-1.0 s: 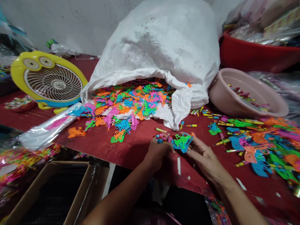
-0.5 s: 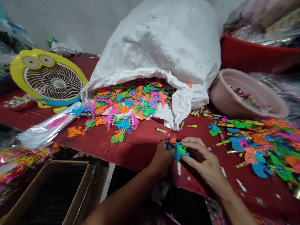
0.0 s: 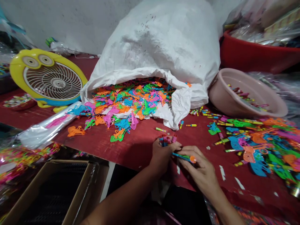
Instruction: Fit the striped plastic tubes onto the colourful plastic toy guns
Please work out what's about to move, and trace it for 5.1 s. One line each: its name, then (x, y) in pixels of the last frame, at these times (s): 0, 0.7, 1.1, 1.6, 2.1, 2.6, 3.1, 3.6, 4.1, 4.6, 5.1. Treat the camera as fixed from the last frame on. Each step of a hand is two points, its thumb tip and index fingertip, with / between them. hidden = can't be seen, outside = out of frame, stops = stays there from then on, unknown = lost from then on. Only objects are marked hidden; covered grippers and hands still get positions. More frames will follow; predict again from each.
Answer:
bunch of striped plastic tubes: (166, 141) (170, 145) (173, 148) (155, 135) (150, 132) (153, 133) (149, 132) (164, 138) (165, 139) (165, 140) (168, 142)
blue and green plastic toy guns: (184, 157) (193, 147) (193, 146) hidden hidden hidden hidden hidden hidden hidden hidden
orange and pink plastic toy guns: hidden hidden hidden hidden hidden hidden (167, 122) (175, 146) (184, 142) (182, 145) (197, 145)
left hand: (181, 144)/(176, 145) (181, 147)/(177, 148) (180, 150)/(179, 150) (169, 136)/(163, 138) (161, 133)/(160, 133) (162, 133)/(162, 137) (159, 129)/(157, 130) (174, 141)/(168, 142) (178, 141)/(173, 147) (177, 144)/(172, 149) (179, 145)/(173, 146)
right hand: (183, 158)/(180, 155) (189, 149)/(189, 153) (189, 147)/(189, 152) unknown

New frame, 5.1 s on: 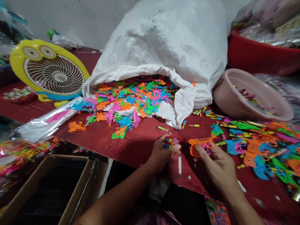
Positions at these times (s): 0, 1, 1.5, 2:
bunch of striped plastic tubes: (171, 142) (170, 145) (165, 140) (160, 133)
orange and pink plastic toy guns: (201, 146) (191, 144) (219, 139) hidden
left hand: (183, 146)/(176, 146) (180, 146)/(175, 148) (176, 141)/(173, 141) (170, 137)/(170, 135)
right hand: (196, 149)/(194, 148) (188, 146)/(190, 153) (221, 136)/(218, 140) (182, 149)/(186, 125)

